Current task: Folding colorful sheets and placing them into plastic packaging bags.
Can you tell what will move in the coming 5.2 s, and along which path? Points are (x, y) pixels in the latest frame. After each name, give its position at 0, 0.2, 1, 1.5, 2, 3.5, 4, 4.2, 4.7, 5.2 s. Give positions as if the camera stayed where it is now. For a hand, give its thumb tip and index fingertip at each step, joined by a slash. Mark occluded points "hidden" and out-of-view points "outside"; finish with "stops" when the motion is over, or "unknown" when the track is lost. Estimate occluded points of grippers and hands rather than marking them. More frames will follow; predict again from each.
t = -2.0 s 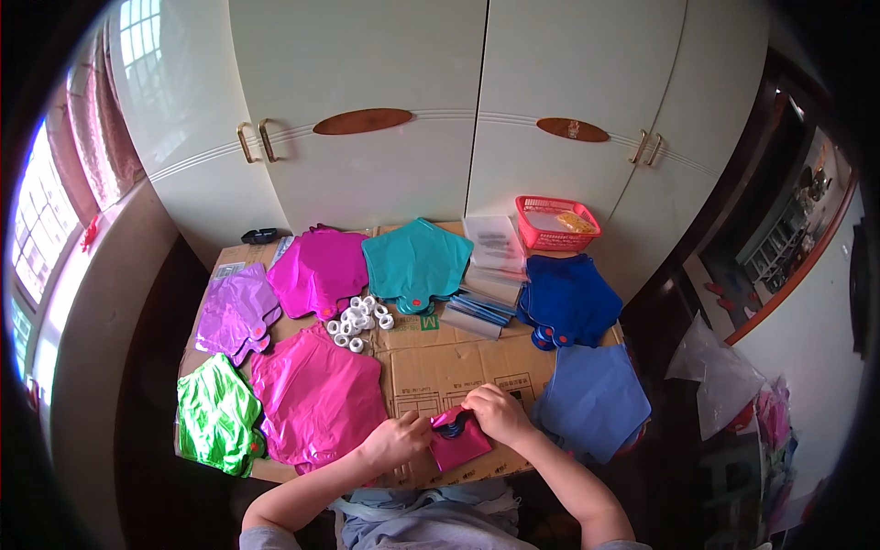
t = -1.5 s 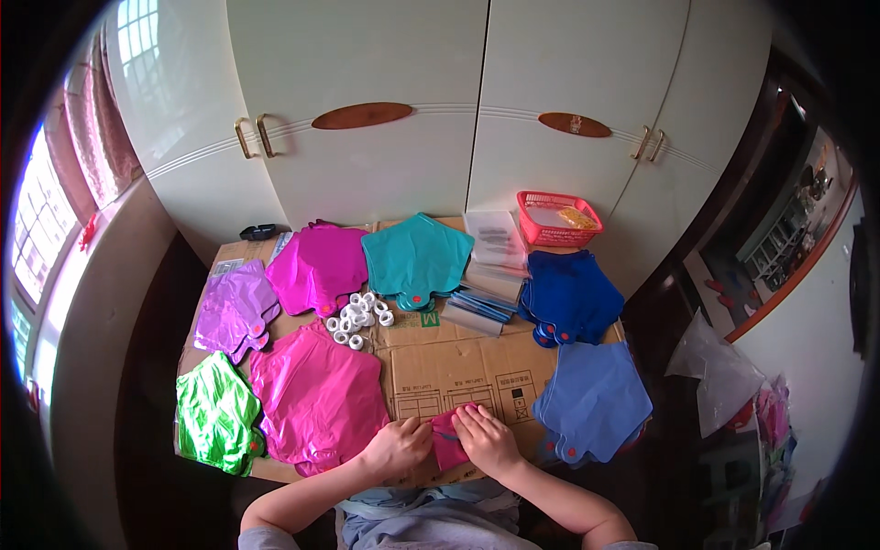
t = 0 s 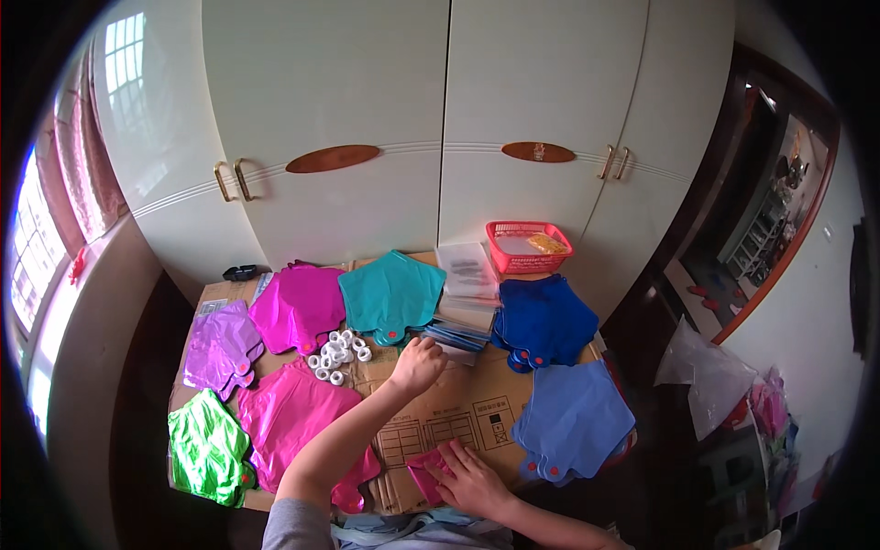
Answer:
folded pink foil balloon: (430, 477) (435, 481) (441, 438) (430, 446) (436, 446) stops
backing card with blue barcode edge: hidden (453, 351) (432, 438) (438, 438) (438, 440) (439, 440) (439, 439) (440, 439) (440, 439) (436, 446)
small white ribbon roll: hidden hidden hidden hidden hidden (425, 399) (444, 412) hidden hidden hidden
left hand: (437, 365)/(440, 361) (439, 353)/(439, 353) (384, 469)/(386, 460) (415, 499)/(411, 462) (420, 504)/(424, 462) (446, 522)/(455, 473) (441, 520)/(455, 474) (442, 520)/(454, 476) (442, 516)/(454, 474) (442, 491)/(450, 470)
right hand: (438, 489)/(431, 461) (435, 506)/(433, 470) (441, 422)/(438, 415) (427, 436)/(436, 415) (437, 436)/(433, 406) (427, 403)/(429, 398) (449, 419)/(451, 397) (449, 433)/(444, 422) (440, 428)/(437, 429) (396, 422)/(387, 396)

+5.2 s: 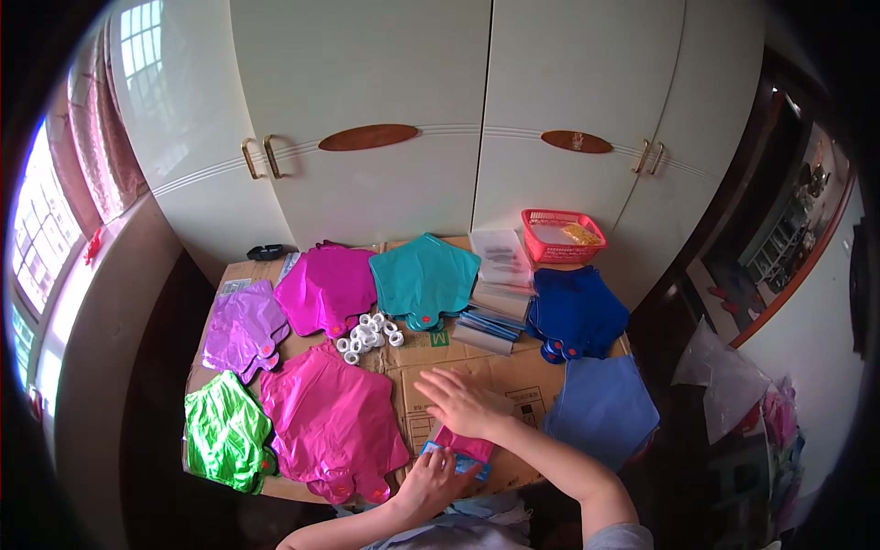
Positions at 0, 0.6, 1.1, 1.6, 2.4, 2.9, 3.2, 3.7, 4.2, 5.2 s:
folded pink foil balloon: (465, 443) (463, 444) (465, 445) (467, 436) (444, 422) (455, 435) (457, 438) (470, 448) (470, 440) (490, 428)
backing card with blue barcode edge: (466, 436) (464, 440) (465, 439) (469, 426) (449, 411) (459, 425) (461, 427) (475, 441) (475, 433) (493, 419)
clear plastic packaging bag: hidden hidden hidden (500, 294) (540, 390) (534, 397) (535, 399) (525, 402) (518, 412) (510, 404)
left hand: (469, 482)/(479, 462) (464, 483)/(480, 465) (461, 480)/(476, 463) (463, 476)/(478, 461) (447, 463)/(458, 438) (455, 477)/(471, 455) (455, 477)/(469, 458) (459, 483)/(473, 475) (461, 478)/(474, 466) (477, 471)/(496, 454)
right hand: (426, 410)/(418, 383) (438, 408)/(434, 388) (443, 408)/(432, 394) (512, 299)/(512, 287) (519, 407)/(525, 398) (521, 408)/(521, 402) (519, 407)/(520, 404) (499, 409)/(500, 408) (489, 423)/(491, 424) (504, 453)/(501, 429)

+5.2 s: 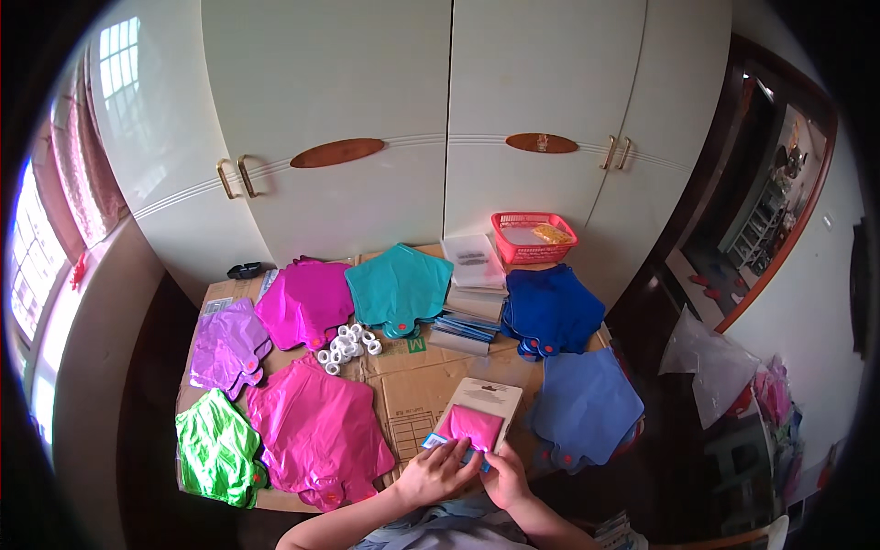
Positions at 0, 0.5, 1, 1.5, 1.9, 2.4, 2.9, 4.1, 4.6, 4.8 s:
folded pink foil balloon: (472, 428) (471, 416) (457, 420) (459, 419) (457, 416) (459, 412) (458, 412) (444, 407) (445, 415) (440, 430)
backing card with blue barcode edge: (474, 419) (474, 407) (462, 409) (461, 405) (459, 403) (459, 399) (457, 399) (443, 394) (448, 400) (449, 416)
clear plastic packaging bag: (490, 403) (481, 390) (464, 392) (462, 391) (459, 394) (458, 392) (457, 395) (443, 394) (448, 400) (449, 416)
left hand: (463, 471)/(480, 453) (445, 458)/(453, 436) (422, 441)/(420, 439) (422, 442)/(418, 440) (425, 440)/(427, 438) (428, 439)/(425, 438) (428, 441)/(423, 439) (430, 439)/(417, 434) (426, 445)/(426, 438) (411, 455)/(412, 450)
right hand: (488, 451)/(483, 428) (489, 447)/(482, 426) (482, 450)/(469, 438) (479, 451)/(468, 441) (481, 441)/(477, 431) (477, 435)/(482, 427) (471, 431)/(480, 420) (472, 441)/(466, 438) (461, 448)/(458, 446) (493, 433)/(493, 418)

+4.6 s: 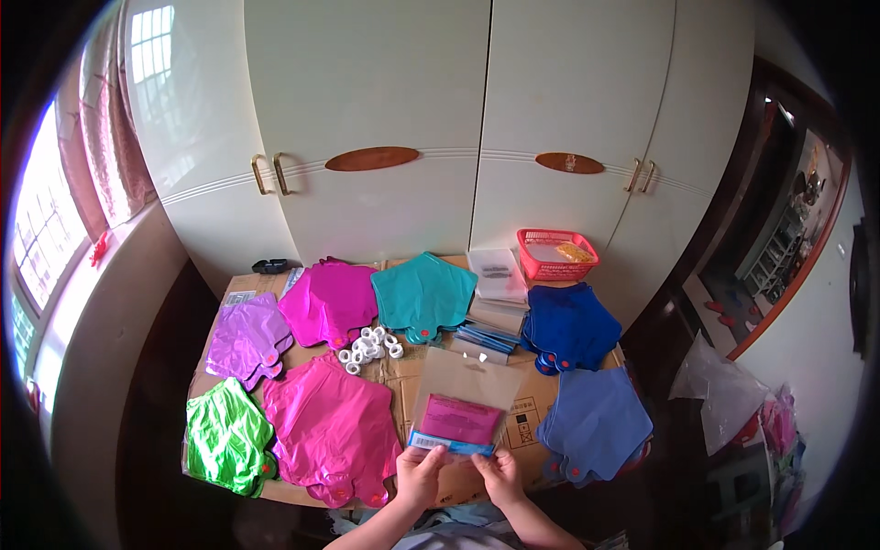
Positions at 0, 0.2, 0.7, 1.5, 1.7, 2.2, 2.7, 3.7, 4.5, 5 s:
folded pink foil balloon: (461, 421) (455, 435) (440, 456) (439, 454) (438, 453) (440, 445) (448, 430) (443, 425) stops
backing card with blue barcode edge: (465, 406) (465, 422) (452, 445) (450, 443) (448, 441) (445, 434) (449, 423) (445, 418) stops
clear plastic packaging bag: (465, 406) (465, 422) (452, 445) (450, 443) (448, 441) (445, 434) (449, 423) (445, 418) stops
thin clear straw: hidden hidden hidden hidden hidden hidden hidden hidden (498, 303) (474, 471)
left hand: (440, 448)/(440, 441) (424, 457)/(425, 453) (404, 473)/(409, 461) (403, 468)/(406, 459) (404, 468)/(407, 457) (408, 464)/(407, 454) (430, 469)/(441, 453) (437, 467)/(446, 450) stops
right hand: (474, 454)/(471, 452) (507, 441)/(508, 427) (502, 425)/(495, 425) (493, 428)/(493, 415) (492, 419)/(498, 405) (491, 419)/(489, 404) (472, 392)/(467, 383) (507, 323)/(503, 318) (507, 321)/(509, 315) (489, 487)/(485, 482)

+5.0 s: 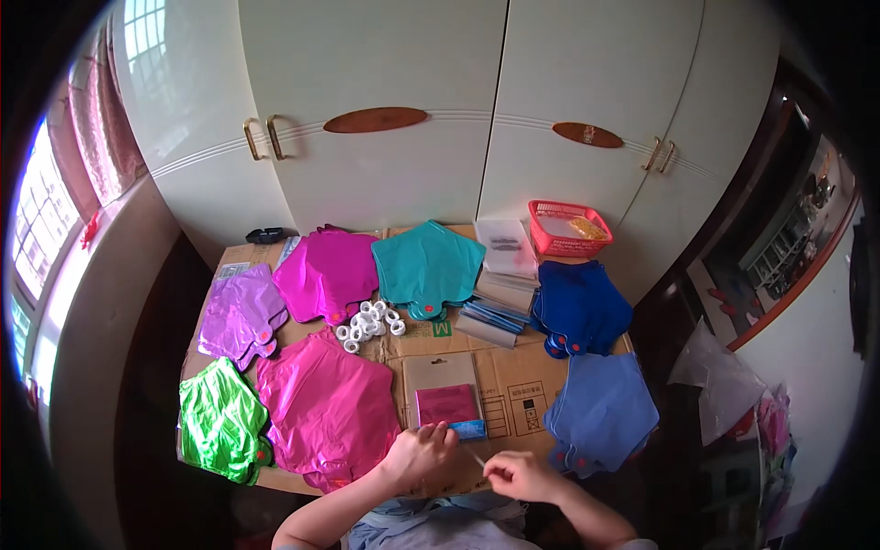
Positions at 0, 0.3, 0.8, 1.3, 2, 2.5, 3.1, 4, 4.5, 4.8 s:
thin clear straw: (477, 459) (470, 446) (476, 417) (472, 402) (469, 392) stops
left hand: (440, 446)/(443, 434) (440, 449)/(441, 438) (439, 448)/(442, 436) (440, 448)/(446, 435) (468, 457)/(467, 450) (473, 453)/(472, 446) (477, 460)/(477, 448) (478, 460)/(479, 454) (476, 454)/(475, 448) (384, 434)/(386, 437)
right hand: (492, 477)/(488, 472) (473, 464)/(473, 458) (477, 472)/(476, 437) (479, 440)/(475, 429) (493, 433)/(473, 428) (497, 433)/(474, 428) (500, 432)/(472, 428) (500, 433)/(471, 429) (495, 439)/(474, 432) (479, 446)/(473, 431)

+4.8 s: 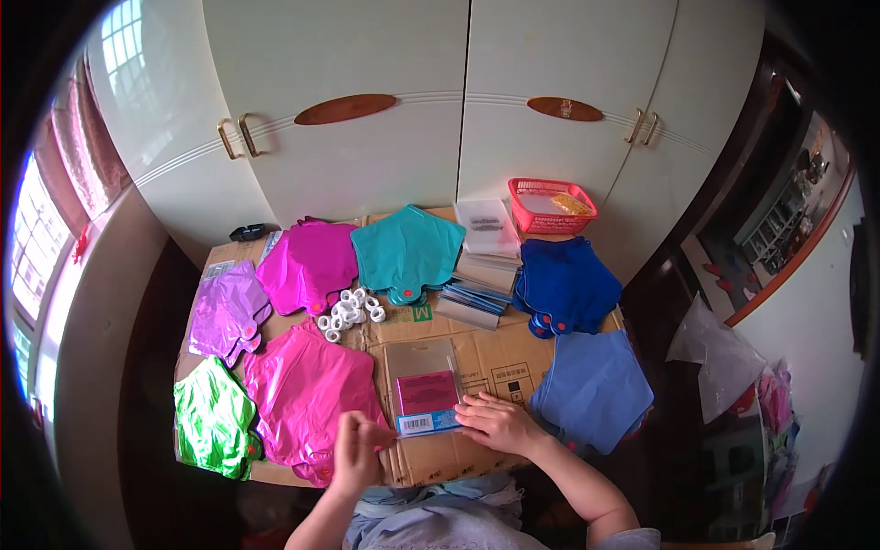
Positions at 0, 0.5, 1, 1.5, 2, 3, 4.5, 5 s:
folded pink foil balloon: (428, 393) (427, 393) (427, 394) (427, 387) (405, 394) (610, 327) hidden hidden
backing card with blue barcode edge: (425, 386) (425, 386) (425, 386) (426, 376) (403, 381) (614, 317) hidden hidden
clear plastic packaging bag: (425, 386) (425, 386) (425, 386) (426, 376) (403, 381) (614, 317) hidden hidden
left hand: (366, 423)/(369, 425) (403, 450)/(399, 437) (401, 424)/(390, 421) (408, 420)/(396, 410) (327, 468)/(332, 463) (316, 518)/(318, 519) (221, 488)/(213, 484) (283, 458)/(278, 451)
right hand: (466, 432)/(459, 417) (465, 428)/(461, 415) (460, 418)/(463, 403) (460, 411)/(463, 390) (447, 415)/(442, 419) (622, 372)/(616, 367) (677, 398)/(680, 389) (313, 469)/(303, 443)

